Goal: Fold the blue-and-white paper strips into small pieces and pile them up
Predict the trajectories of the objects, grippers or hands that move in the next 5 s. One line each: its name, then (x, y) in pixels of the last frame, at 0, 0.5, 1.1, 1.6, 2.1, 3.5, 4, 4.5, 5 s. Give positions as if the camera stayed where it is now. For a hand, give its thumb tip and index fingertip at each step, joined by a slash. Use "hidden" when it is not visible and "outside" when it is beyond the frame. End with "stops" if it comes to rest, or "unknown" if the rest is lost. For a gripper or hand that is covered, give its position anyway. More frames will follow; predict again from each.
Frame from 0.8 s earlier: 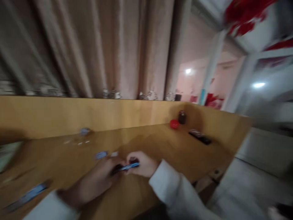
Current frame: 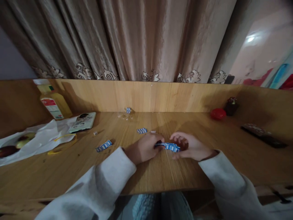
left hand: (163, 146)/(164, 147) (163, 147)/(165, 148) (161, 147)/(165, 148) (164, 148)/(166, 148) (165, 148)/(167, 148) (168, 150)/(169, 145) (167, 148)/(170, 144) unknown
right hand: (173, 159)/(172, 143) (181, 156)/(182, 156) (170, 150)/(170, 151) (169, 155)/(168, 140) (176, 145)/(176, 138) (176, 150)/(175, 146) (172, 148)/(169, 145) unknown

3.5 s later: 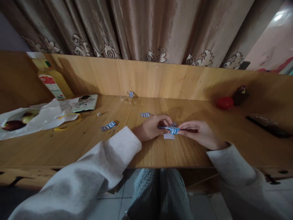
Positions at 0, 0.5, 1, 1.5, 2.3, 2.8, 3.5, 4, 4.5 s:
small white-backed paper piece: (169, 136) (169, 136) (169, 136) (169, 136) (169, 136) (169, 136) (185, 161) (175, 128) hidden

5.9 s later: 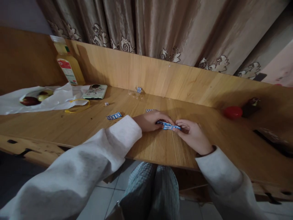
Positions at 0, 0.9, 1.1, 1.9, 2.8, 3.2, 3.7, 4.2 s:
bunch of blue-and-white paper strips: (169, 126) (169, 125) (171, 126) (177, 128) (173, 127) (172, 128) (170, 121) (172, 125)
left hand: (163, 126)/(175, 127) (157, 123)/(170, 125) (152, 118)/(163, 120) (171, 128)/(175, 130) (171, 130)/(172, 128) (170, 130)/(172, 130) (168, 124)/(172, 123) (166, 123)/(169, 124)
right hand: (174, 129)/(173, 126) (174, 129)/(171, 125) (174, 129)/(171, 126) (175, 130)/(173, 131) (173, 130)/(171, 129) (174, 132)/(172, 129) (185, 128)/(185, 126) (183, 129)/(178, 124)

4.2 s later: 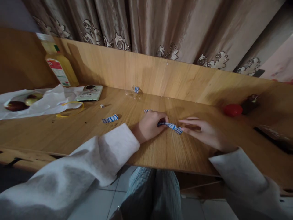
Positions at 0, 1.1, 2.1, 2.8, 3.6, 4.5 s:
left hand: (166, 125)/(168, 125) (166, 128)/(168, 128) (167, 130)/(168, 128) (171, 135)/(167, 127) (150, 114)/(148, 113) (170, 132)/(172, 132)
right hand: (183, 130)/(179, 124) (172, 129)/(175, 130) (169, 130)/(166, 129) (170, 132)/(166, 129) (174, 132)/(170, 128) (175, 132)/(170, 130)

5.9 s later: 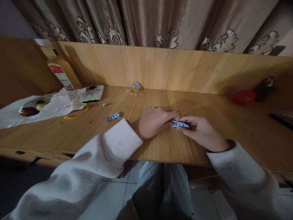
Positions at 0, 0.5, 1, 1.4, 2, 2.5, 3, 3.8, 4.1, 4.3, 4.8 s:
bunch of blue-and-white paper strips: (180, 125) (179, 124) (180, 124) (181, 125) (180, 124) (188, 125) (181, 124) (182, 124) (172, 112) (164, 112) (161, 112)
short blue-and-white paper strip: (150, 108) (150, 108) (150, 108) (150, 110) (155, 119) (175, 121) hidden hidden hidden hidden hidden
left hand: (174, 123)/(176, 122) (175, 125)/(177, 124) (148, 105)/(148, 105) (152, 110)/(152, 109) (158, 120)/(162, 107) (179, 123)/(183, 124) (174, 122)/(178, 120) (173, 124)/(177, 125) (166, 115)/(169, 113) (158, 112)/(159, 109) (161, 114)/(160, 113)
right hand: (178, 128)/(174, 125) (177, 126)/(174, 126) (182, 125)/(178, 122) (182, 125)/(179, 121) (182, 125)/(178, 121) (182, 125)/(180, 128) (179, 129)/(173, 126) (178, 127)/(174, 124) (173, 114)/(170, 109) (183, 103)/(182, 101) (183, 116)/(181, 117)

